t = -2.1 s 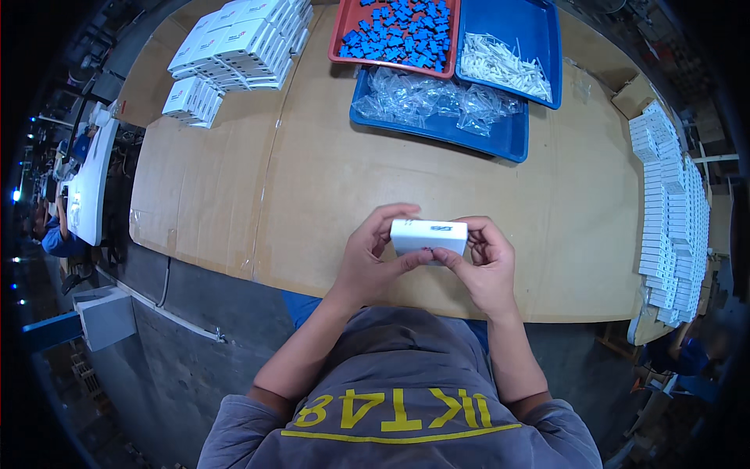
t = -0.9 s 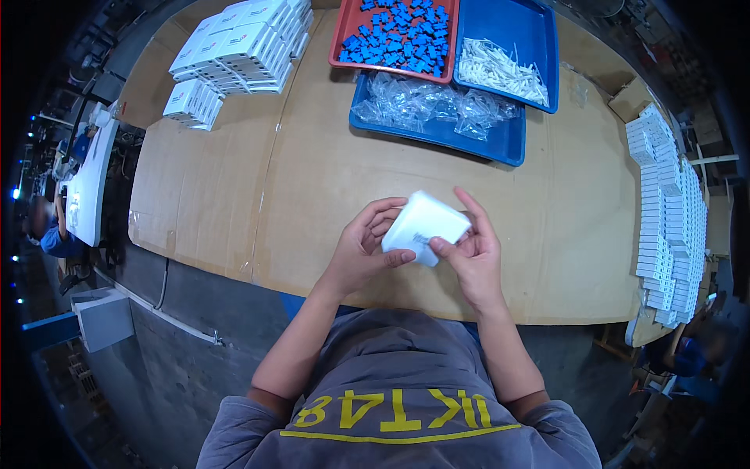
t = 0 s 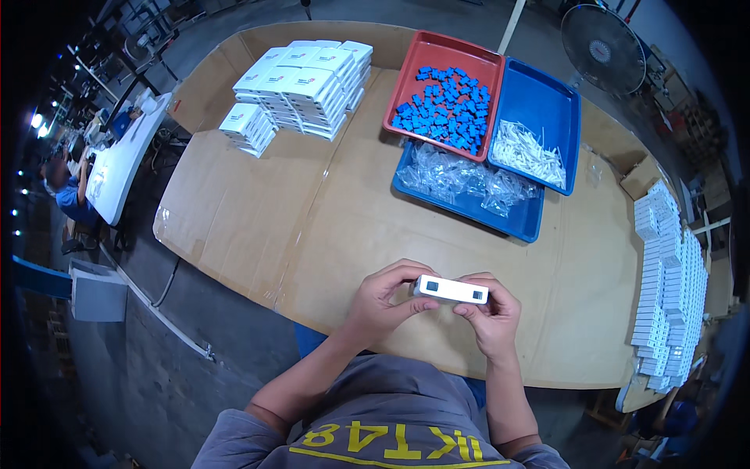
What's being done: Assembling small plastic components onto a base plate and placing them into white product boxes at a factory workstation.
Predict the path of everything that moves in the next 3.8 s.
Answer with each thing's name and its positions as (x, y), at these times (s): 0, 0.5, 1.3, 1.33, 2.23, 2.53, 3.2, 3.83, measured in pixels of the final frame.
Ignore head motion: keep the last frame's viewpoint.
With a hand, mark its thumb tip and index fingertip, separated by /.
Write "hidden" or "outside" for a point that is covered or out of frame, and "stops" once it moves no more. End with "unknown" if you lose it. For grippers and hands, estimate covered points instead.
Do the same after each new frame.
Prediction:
small white product box: (451, 291) (449, 268) (436, 282) (438, 274) (576, 309) (655, 350) (674, 324) (668, 317)
left hand: (434, 304)/(432, 271) (434, 282)/(434, 258) (418, 280)/(441, 280) (413, 272)/(435, 268) (411, 316)/(413, 292) (451, 318)/(457, 300) (451, 313)/(453, 297) (458, 319)/(462, 305)
right hand: (452, 308)/(461, 284) (457, 283)/(465, 264) (466, 280)/(468, 255) (476, 270)/(476, 248) (581, 316)/(574, 309) (652, 358)/(654, 358) (675, 317)/(674, 325) (663, 317)/(669, 320)

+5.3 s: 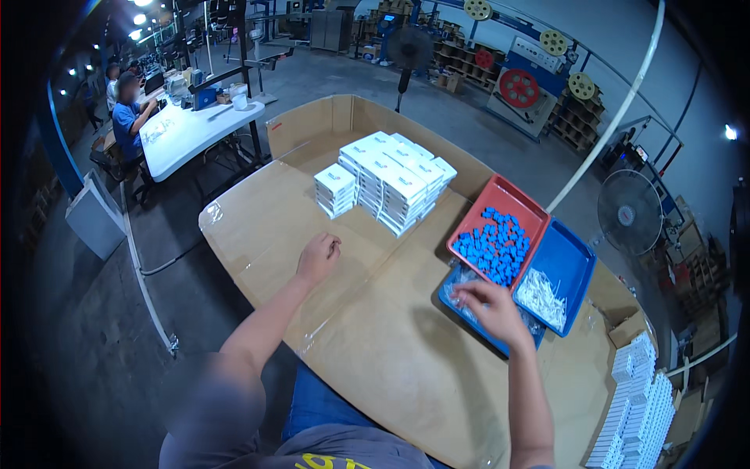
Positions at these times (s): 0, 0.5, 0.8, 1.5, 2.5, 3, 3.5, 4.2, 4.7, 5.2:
small white product box: (402, 140) (402, 140) (402, 140) (398, 138) (435, 95) (515, 295) (474, 389) (440, 428) (432, 422) (430, 422)
left hand: (338, 249)/(338, 245) (340, 253)/(333, 248) (342, 257)/(335, 250) (340, 258)/(333, 251) (341, 257)/(334, 252) (337, 245)/(330, 241) (425, 366)/(423, 369) (435, 404)/(443, 410) (434, 414)/(440, 416) (430, 413)/(438, 419)
right hand: (462, 297)/(457, 291) (425, 141)/(425, 139) (406, 140)/(415, 140) (400, 136)/(413, 133) (434, 115)/(452, 105) (520, 298)/(523, 281) (480, 390)/(473, 380) (421, 435)/(448, 408) (418, 441)/(443, 405) (415, 443)/(441, 406)

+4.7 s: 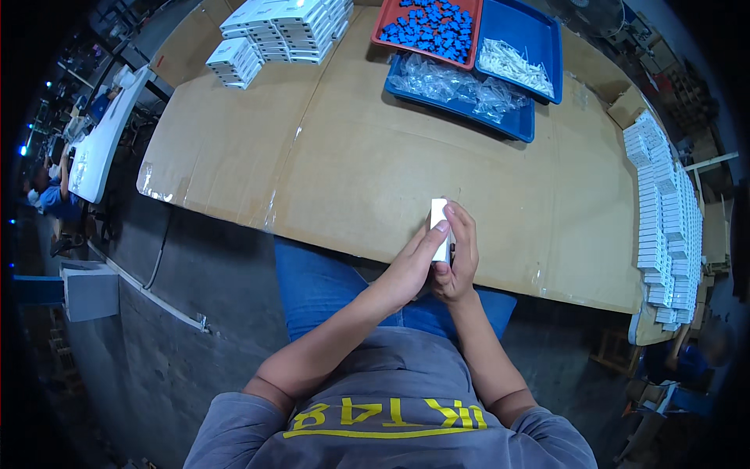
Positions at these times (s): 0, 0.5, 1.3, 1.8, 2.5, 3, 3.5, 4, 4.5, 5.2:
small white product box: (441, 230) (440, 232) (436, 239) (417, 225) (413, 228) (412, 233) (414, 231) (409, 243) (407, 247) (408, 237)
left hand: (441, 221)/(454, 225) (436, 221)/(454, 231) (434, 234)/(442, 230) (417, 218)/(419, 200) (407, 228)/(407, 194) (404, 240)/(402, 197) (430, 255)/(404, 189) (433, 274)/(405, 203) (406, 266)/(404, 214) (410, 261)/(400, 204)
right hand: (435, 264)/(447, 206) (434, 269)/(446, 209) (444, 274)/(441, 215) (453, 242)/(442, 199) (416, 257)/(424, 219) (417, 259)/(423, 221) (420, 246)/(419, 213) (412, 251)/(412, 221) (417, 260)/(415, 228) (419, 252)/(411, 225)

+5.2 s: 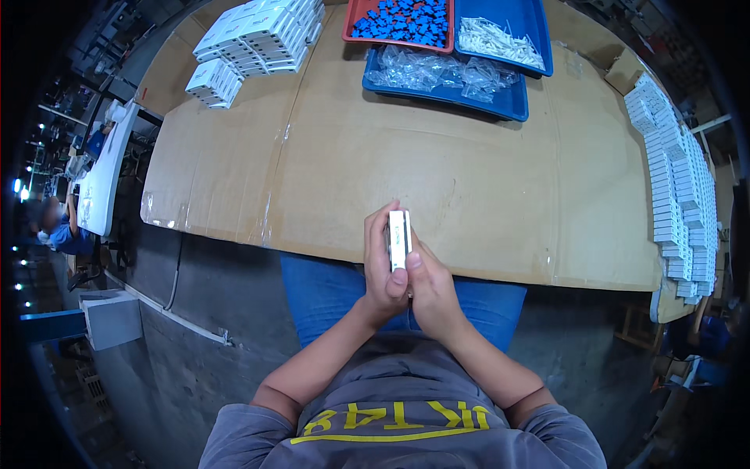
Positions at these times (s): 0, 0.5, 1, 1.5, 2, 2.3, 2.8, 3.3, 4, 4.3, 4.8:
small white product box: (400, 240) (421, 257) (420, 261) (420, 261) (425, 235) (396, 228) (393, 230) (393, 232) (409, 226) (401, 235) (394, 231)
left hand: (400, 268)/(390, 206) (393, 225)/(435, 227) (398, 231)/(436, 238) (397, 232)/(432, 236) (436, 250)/(419, 208) (382, 220)/(406, 217) (388, 222)/(408, 224) (383, 224)/(407, 231) (419, 259)/(384, 186) (399, 232)/(390, 189) (380, 245)/(391, 192)
right hand: (413, 255)/(404, 226) (407, 292)/(412, 229) (407, 298)/(419, 236) (412, 299)/(419, 236) (463, 233)/(428, 205) (411, 259)/(408, 223) (412, 255)/(409, 225) (410, 258)/(410, 228) (434, 227)/(415, 221) (407, 252)/(414, 212) (405, 265)/(409, 227)

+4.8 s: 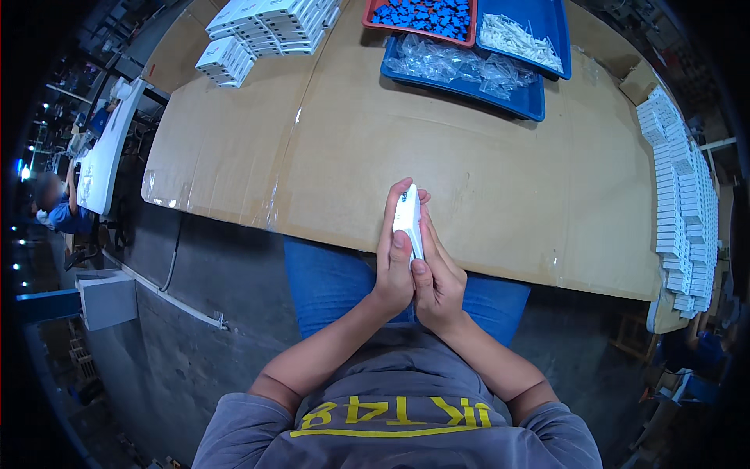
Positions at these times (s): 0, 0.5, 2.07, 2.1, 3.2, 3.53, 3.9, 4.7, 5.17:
small white product box: (408, 220) (402, 230) (407, 242) (407, 242) (403, 225) (429, 241) (431, 243) (428, 224) (406, 218)
left hand: (397, 233)/(406, 180) (383, 239)/(394, 184) (395, 258)/(407, 204) (394, 259)/(407, 204) (372, 213)/(401, 188) (407, 218)/(444, 220) (412, 219)/(447, 228) (418, 225)/(418, 191) (392, 207)/(415, 208)
right hand: (417, 256)/(423, 217) (423, 269)/(421, 221) (415, 249)/(416, 214) (415, 249)/(416, 215) (403, 266)/(421, 205) (408, 282)/(429, 207) (414, 286)/(437, 210) (461, 227)/(435, 191) (417, 247)/(421, 209)

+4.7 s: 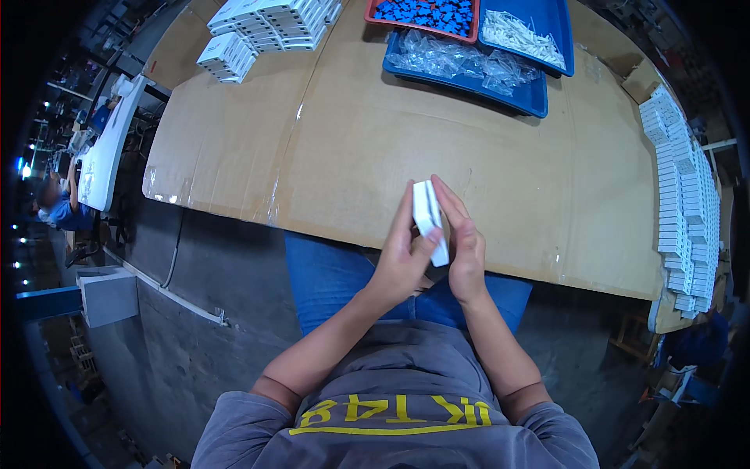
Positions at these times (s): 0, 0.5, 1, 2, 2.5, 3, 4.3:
small white product box: (430, 219) (407, 213) (405, 215) (403, 214) (403, 216) (396, 223) (414, 227)
left hand: (419, 220)/(420, 186) (393, 203)/(416, 203) (395, 203)/(417, 211) (391, 199)/(398, 170) (387, 218)/(401, 175) (374, 221)/(391, 176) (420, 258)/(404, 185)
right hand: (463, 222)/(437, 186) (418, 243)/(423, 204) (419, 241)/(421, 209) (408, 237)/(417, 199) (414, 247)/(419, 211) (411, 253)/(414, 216) (426, 225)/(421, 206)

